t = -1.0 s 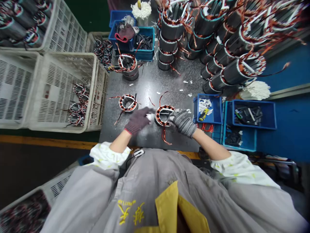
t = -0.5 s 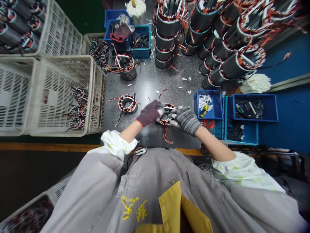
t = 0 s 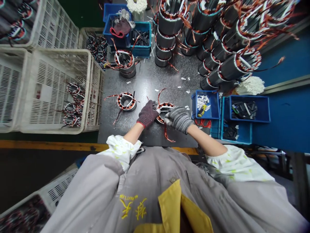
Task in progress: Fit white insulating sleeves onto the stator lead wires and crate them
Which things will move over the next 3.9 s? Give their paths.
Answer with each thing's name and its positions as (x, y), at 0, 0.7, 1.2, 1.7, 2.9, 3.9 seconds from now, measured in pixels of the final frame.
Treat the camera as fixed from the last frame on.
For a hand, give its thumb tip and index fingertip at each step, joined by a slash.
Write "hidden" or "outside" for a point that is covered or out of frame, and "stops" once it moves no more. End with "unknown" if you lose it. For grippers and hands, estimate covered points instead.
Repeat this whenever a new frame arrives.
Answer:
copper-wound stator: (165, 113) (167, 114) (166, 114) (166, 115) (167, 113) (130, 118)
left hand: (159, 110)/(156, 105) (159, 112)/(158, 104) (156, 108)/(156, 99) (159, 114)/(153, 103) (173, 123)/(172, 117) (149, 116)/(149, 110)
right hand: (165, 119)/(168, 119) (202, 100)/(201, 101) (168, 108)/(169, 107) (160, 110)/(164, 108) (189, 86)/(184, 94) (165, 119)/(164, 122)

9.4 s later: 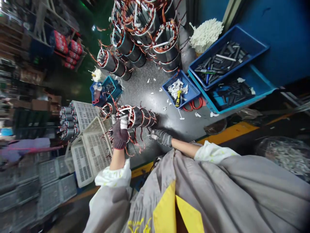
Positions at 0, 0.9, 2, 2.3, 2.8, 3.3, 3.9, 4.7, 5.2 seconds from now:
copper-wound stator with white sleeves: (127, 117) (130, 125) (138, 126) (139, 125) (139, 125) (139, 126) (134, 126) (134, 124) (136, 124)
stack of stators: (146, 118) (150, 124) stops
right hand: (148, 136)/(152, 138) (176, 125)/(178, 126) (187, 100)/(186, 98) (147, 107)/(146, 106) (139, 109)/(140, 110) (137, 113)/(137, 113) (144, 113)/(147, 115) (224, 90)/(225, 89) (162, 113)/(160, 113)

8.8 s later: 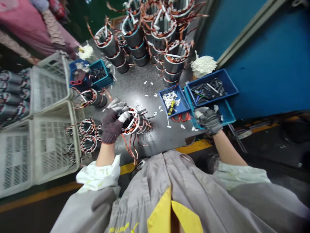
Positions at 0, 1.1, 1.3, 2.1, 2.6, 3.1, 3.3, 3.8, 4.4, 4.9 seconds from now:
left hand: (126, 114)/(124, 110) (125, 115)/(125, 110) (125, 115)/(126, 111) (125, 112)/(125, 110) (124, 113)/(123, 109) (124, 114)/(124, 109) (125, 115)/(124, 110) (124, 113)/(124, 110) (126, 113)/(123, 108) (117, 137)/(122, 133)
right hand: (191, 112)/(191, 113) (148, 112)/(145, 112) (147, 113)/(144, 112) (198, 115)/(198, 115) unknown

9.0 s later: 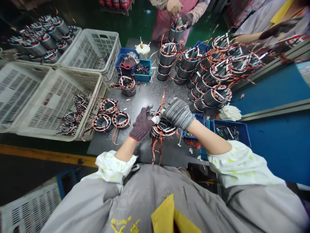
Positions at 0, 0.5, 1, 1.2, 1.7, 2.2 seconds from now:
copper-wound stator with white sleeves: (165, 122) (164, 119) (144, 108) stops
left hand: (156, 118)/(151, 108) (170, 134)/(167, 130) (151, 112)/(148, 109) (150, 116)/(148, 113) (153, 120)/(152, 120) (157, 115)/(155, 116)
right hand: (159, 114)/(163, 116) (205, 98)/(199, 109) (161, 134)/(159, 131) (172, 116)/(167, 118) (159, 131)/(160, 132) unknown

